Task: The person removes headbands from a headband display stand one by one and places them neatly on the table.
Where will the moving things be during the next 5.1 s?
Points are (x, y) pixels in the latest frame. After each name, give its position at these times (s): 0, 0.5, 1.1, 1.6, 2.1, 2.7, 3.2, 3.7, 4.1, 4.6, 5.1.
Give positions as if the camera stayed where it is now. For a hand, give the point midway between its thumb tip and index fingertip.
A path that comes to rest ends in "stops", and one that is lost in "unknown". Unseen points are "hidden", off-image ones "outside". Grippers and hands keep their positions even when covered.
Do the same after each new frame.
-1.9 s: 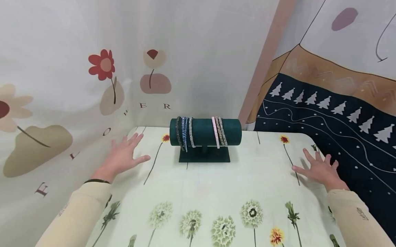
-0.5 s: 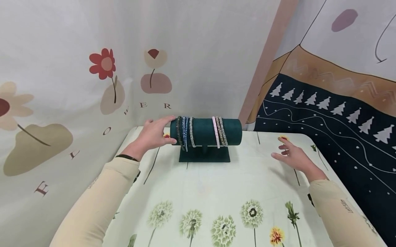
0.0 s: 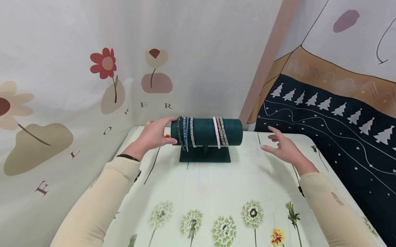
black headband with silver rhinestones: (224, 131) (224, 131) (224, 131) (225, 130) (227, 130) (227, 130) (230, 130) (237, 129) (243, 129) (248, 135) (260, 136)
right hand: (260, 136) (236, 128) (216, 131) (217, 131) (218, 130) (218, 131) (220, 130) (227, 129) (231, 128) (237, 133) (256, 133)

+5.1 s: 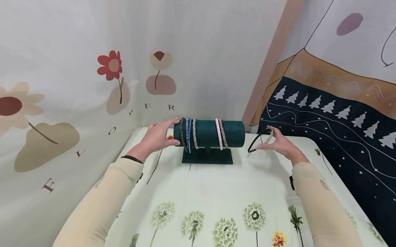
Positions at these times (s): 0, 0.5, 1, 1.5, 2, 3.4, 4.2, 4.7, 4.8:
black headband with silver rhinestones: (263, 138) (278, 134) (277, 138) (258, 150) (248, 151) (245, 159) stops
right hand: (259, 135) (279, 130) (275, 130) (253, 152) (243, 152) (240, 160) stops

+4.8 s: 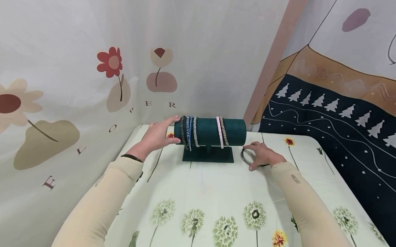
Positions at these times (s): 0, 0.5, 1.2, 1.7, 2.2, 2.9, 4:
right hand: (240, 159) (244, 147) (237, 116) (219, 129) (217, 132) unknown

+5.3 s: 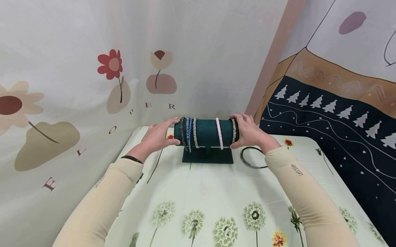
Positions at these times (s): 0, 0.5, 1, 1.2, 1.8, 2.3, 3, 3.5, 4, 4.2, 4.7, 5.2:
black headband with bronze rhinestones: (235, 132) (239, 131) (245, 131) (245, 131) (260, 138) (290, 152) (275, 157) stops
right hand: (225, 131) (229, 132) (235, 130) (236, 129) (260, 131) (288, 154) (275, 159) (273, 160) stops

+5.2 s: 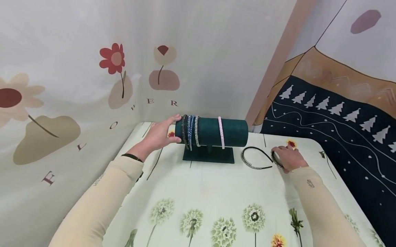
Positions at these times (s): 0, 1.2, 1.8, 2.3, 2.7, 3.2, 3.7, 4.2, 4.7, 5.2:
black headband with bronze rhinestones: (277, 160) (297, 154) stops
pink headband: (222, 132) (222, 132) (222, 132) (222, 131) (231, 131) (243, 129) (241, 130) (240, 131) (241, 130) (243, 129)
right hand: (274, 161) (278, 125) (216, 127) (214, 129) (223, 128) (234, 128) stops

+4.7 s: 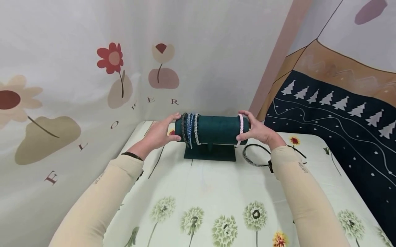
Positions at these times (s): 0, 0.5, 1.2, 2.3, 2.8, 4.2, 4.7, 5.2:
pink headband: (241, 128) (243, 126) (255, 125) (314, 163) (313, 161) stops
right hand: (233, 124) (234, 124) (247, 124) (318, 162) (317, 156) (313, 150) (273, 112) (198, 120)

